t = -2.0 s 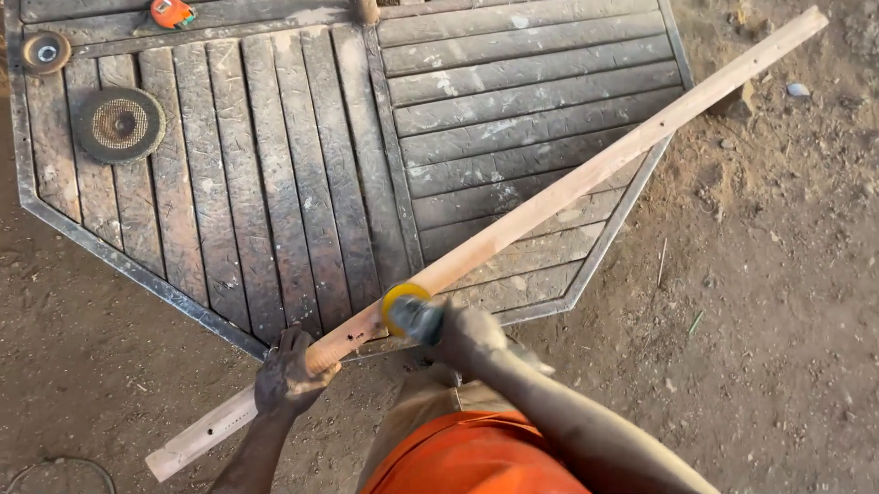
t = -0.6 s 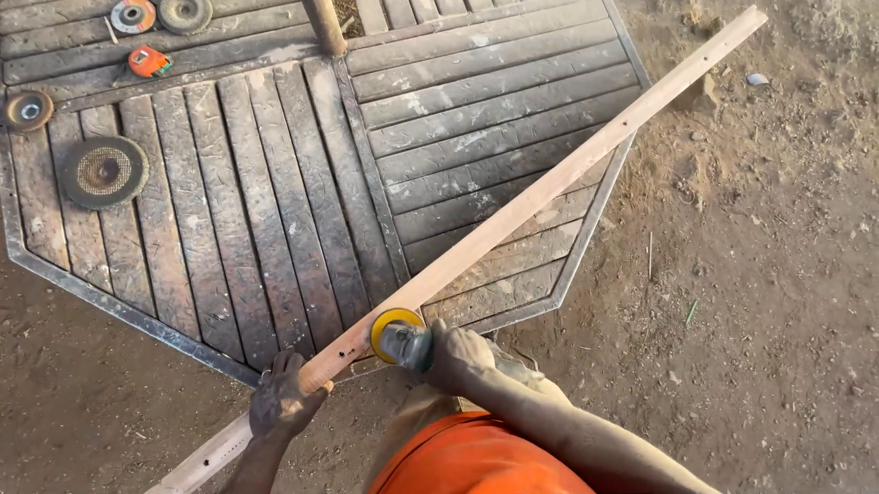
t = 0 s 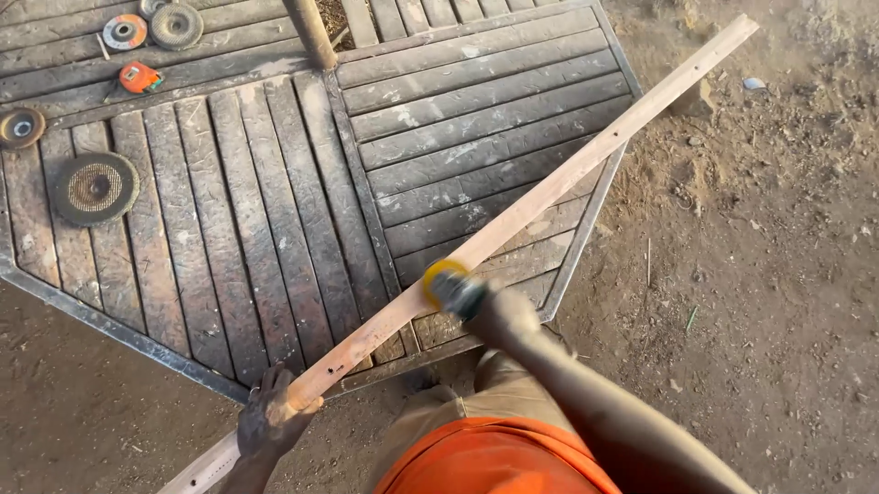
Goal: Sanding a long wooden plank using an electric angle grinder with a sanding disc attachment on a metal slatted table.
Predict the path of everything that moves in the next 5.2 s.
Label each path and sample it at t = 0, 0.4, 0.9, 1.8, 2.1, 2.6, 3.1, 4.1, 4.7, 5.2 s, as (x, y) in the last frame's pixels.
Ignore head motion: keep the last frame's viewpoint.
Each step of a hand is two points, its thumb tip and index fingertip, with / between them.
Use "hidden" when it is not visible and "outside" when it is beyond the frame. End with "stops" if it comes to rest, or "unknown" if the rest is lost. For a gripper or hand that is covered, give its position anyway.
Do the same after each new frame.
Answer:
long wooden plank: (453, 270) (458, 268) (489, 244) (576, 154) (579, 152) (567, 163) stops
angle grinder with yellow sanding disc: (474, 302) (515, 249) (653, 204) (637, 195) (586, 194) (468, 309) (502, 267) (492, 293) (467, 315) (579, 194)
left hand: (320, 401)/(287, 375) (319, 403)/(287, 387) (400, 355)/(359, 345) (337, 332)/(295, 357) (327, 334)/(301, 355) (326, 340)/(311, 346) stops
right hand: (468, 307)/(490, 298) (501, 260)/(523, 255) (629, 216)/(649, 217) (615, 219)/(639, 207) (566, 220)/(591, 200) (470, 331)/(486, 300) (518, 291)/(524, 270) (496, 308)/(509, 284) (482, 332)/(488, 298) (557, 216)/(583, 207)

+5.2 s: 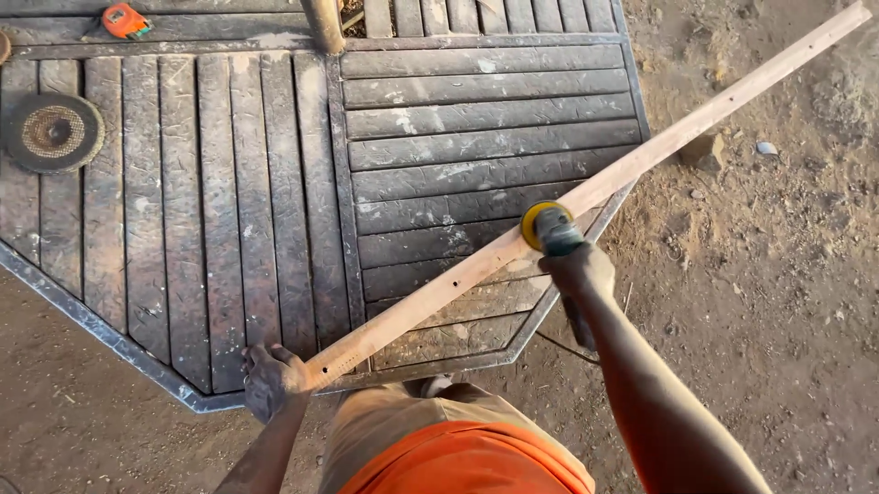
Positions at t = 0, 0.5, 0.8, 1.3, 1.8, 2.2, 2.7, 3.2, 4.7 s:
long wooden plank: (563, 210) (563, 211) (565, 212) (563, 215) (556, 217) (552, 218) (559, 219) (531, 232) (508, 238)
angle grinder with yellow sanding disc: (564, 247) (497, 286) (577, 261) (554, 284) (501, 303) (547, 261) (503, 302) (415, 343) (315, 400)
left hand: (272, 347)/(261, 349) (275, 348)/(264, 348) (273, 347)/(265, 347) (270, 350)/(270, 346) (267, 348)/(266, 351) (268, 347)/(261, 347) (285, 343)/(272, 338) (305, 398)/(282, 366) (301, 398)/(286, 362)
right hand: (537, 266)/(566, 261) (483, 304)/(505, 297) (548, 284)/(571, 278) (527, 303)/(545, 299) (493, 330)/(508, 313) (525, 287)/(540, 280) (487, 330)/(511, 315) (398, 379)/(428, 346) (304, 430)/(339, 387)

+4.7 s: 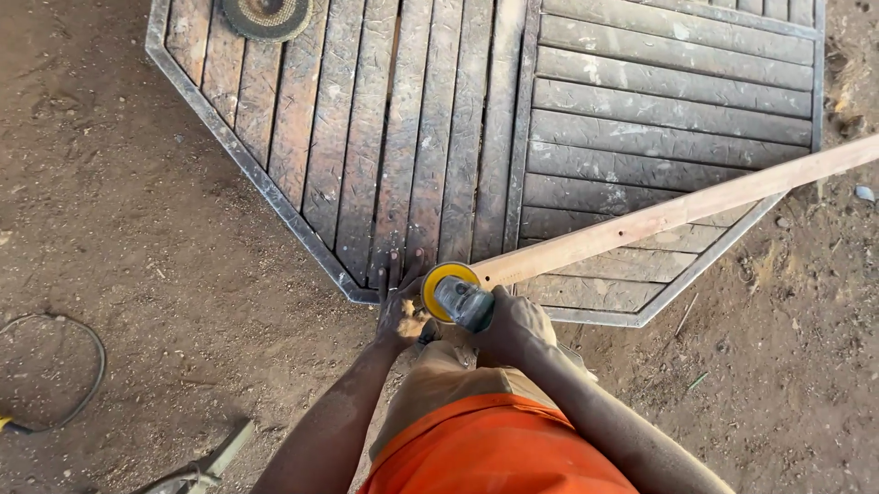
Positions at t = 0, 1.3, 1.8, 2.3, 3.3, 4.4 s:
angle grinder with yellow sanding disc: (478, 312) (527, 320) (500, 330) (566, 301) (499, 309) (684, 265)
right hand: (470, 335)/(498, 305) (510, 342)/(540, 314) (484, 353)/(516, 329) (542, 324)/(573, 311) (498, 332)/(520, 311) (650, 284)/(674, 282)

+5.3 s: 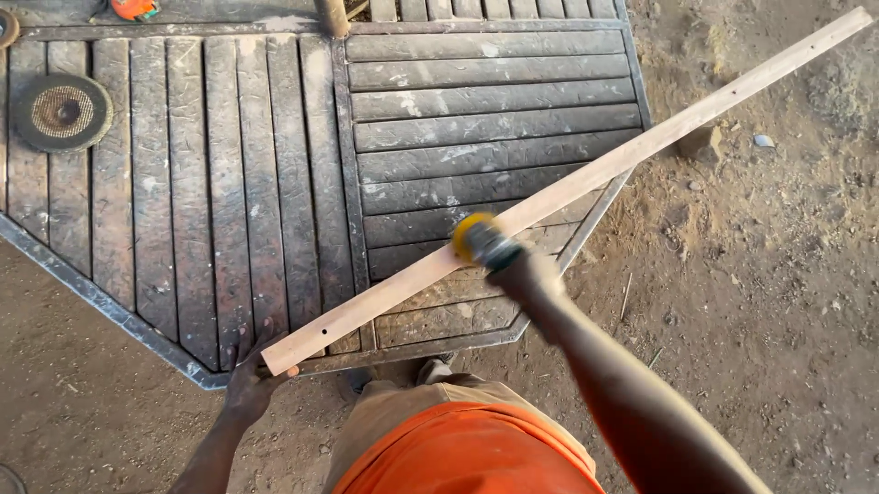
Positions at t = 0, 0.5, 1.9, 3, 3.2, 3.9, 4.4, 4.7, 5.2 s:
long wooden plank: (556, 196) (561, 195) (557, 196) (550, 200) (544, 204) (530, 212) (534, 207) (536, 208) (544, 205)
angle grinder with yellow sanding disc: (501, 255) (599, 232) (593, 220) (501, 270) (377, 355) (339, 381) (395, 355) (413, 357) (404, 357)
left hand: (297, 371)/(282, 333) (298, 369)/(284, 330) (298, 371)/(278, 335) (309, 372)/(286, 335) (311, 375)/(290, 341) (313, 378)/(296, 345) (314, 380)/(296, 347) (314, 381)/(294, 347) (304, 382)/(291, 346)
right hand: (489, 277)/(508, 268) (569, 250)/(589, 248) (572, 241)/(581, 242) (481, 298)/(501, 289) (361, 387)/(393, 365) (323, 416)/(356, 390) (362, 383)/(403, 364) (392, 384)/(424, 369) (389, 380)/(416, 365)

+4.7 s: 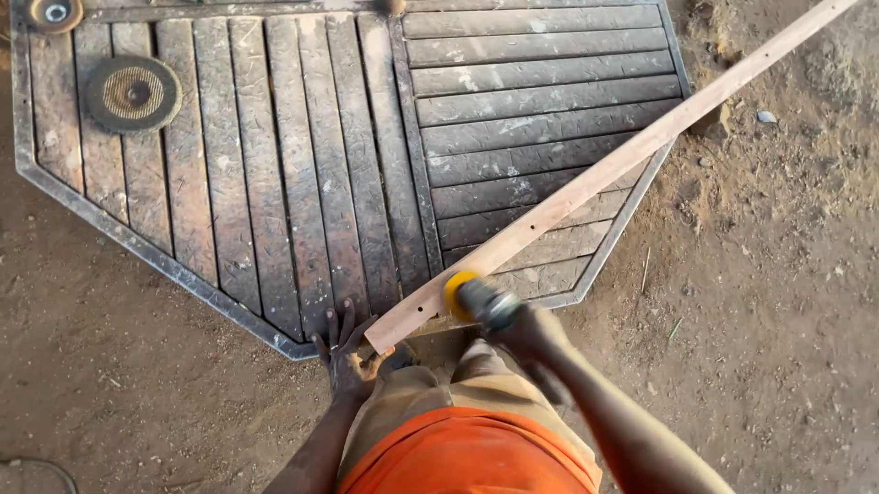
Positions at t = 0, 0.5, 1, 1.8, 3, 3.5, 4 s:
long wooden plank: (611, 167) (609, 168) (603, 167) (616, 165) (437, 271) (423, 283) (418, 287)
angle grinder with yellow sanding disc: (501, 314) (495, 314) (638, 199) (702, 186) (611, 235) (449, 309) (484, 284)
left hand: (397, 347)/(376, 315) (389, 348)/(371, 315) (377, 352)/(361, 312) (522, 255)/(504, 227) (259, 404)/(244, 379) (337, 357)/(296, 322) (328, 359)/(298, 332)
right hand: (486, 339)/(510, 326) (486, 335)/(504, 322) (611, 215)/(625, 210) (671, 189)/(687, 199) (590, 259)/(613, 249) (453, 323)/(465, 309) (482, 301)/(494, 297)

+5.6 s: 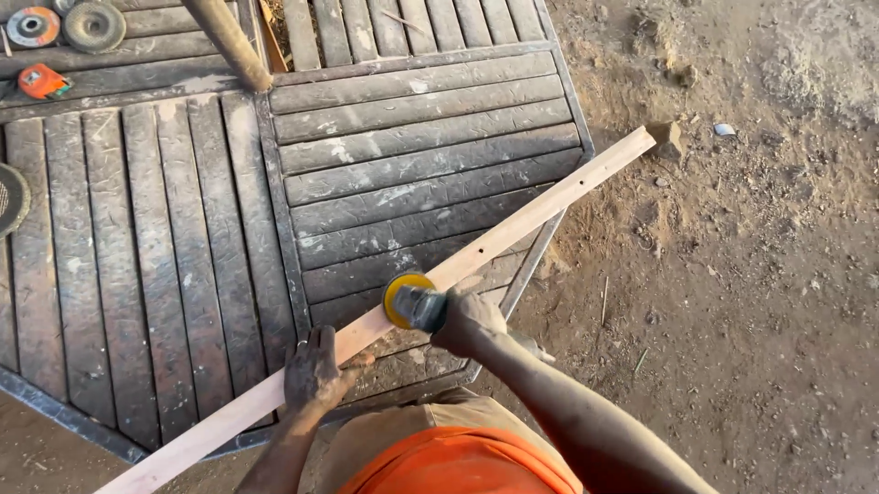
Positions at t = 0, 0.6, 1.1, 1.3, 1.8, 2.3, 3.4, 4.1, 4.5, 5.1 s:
long wooden plank: (330, 353) (339, 346) (376, 320) (375, 327) (373, 327) (373, 329) (374, 323) (343, 303) (314, 319) (320, 319)
angle grinder with yellow sanding disc: (435, 313) (519, 256) (661, 168) (588, 216) (681, 165) (660, 165) (601, 219) (643, 249) (610, 268) (453, 302)
left hand: (375, 358)/(343, 381) (405, 340)/(358, 295) (457, 290)/(431, 257) (455, 296)/(420, 269) (448, 298)/(415, 267) (445, 298)/(414, 270) (434, 300)/(417, 265) (441, 253)/(413, 227) (437, 298)/(397, 273) (274, 396)/(197, 359)
right hand: (441, 336)/(449, 316) (537, 273)/(531, 263) (634, 190)/(655, 189) (583, 227)/(598, 228) (656, 183)/(669, 186) (636, 183)/(650, 182) (593, 241)/(595, 239) (620, 269)/(631, 264) (590, 291)/(595, 283) (442, 336)/(454, 324)

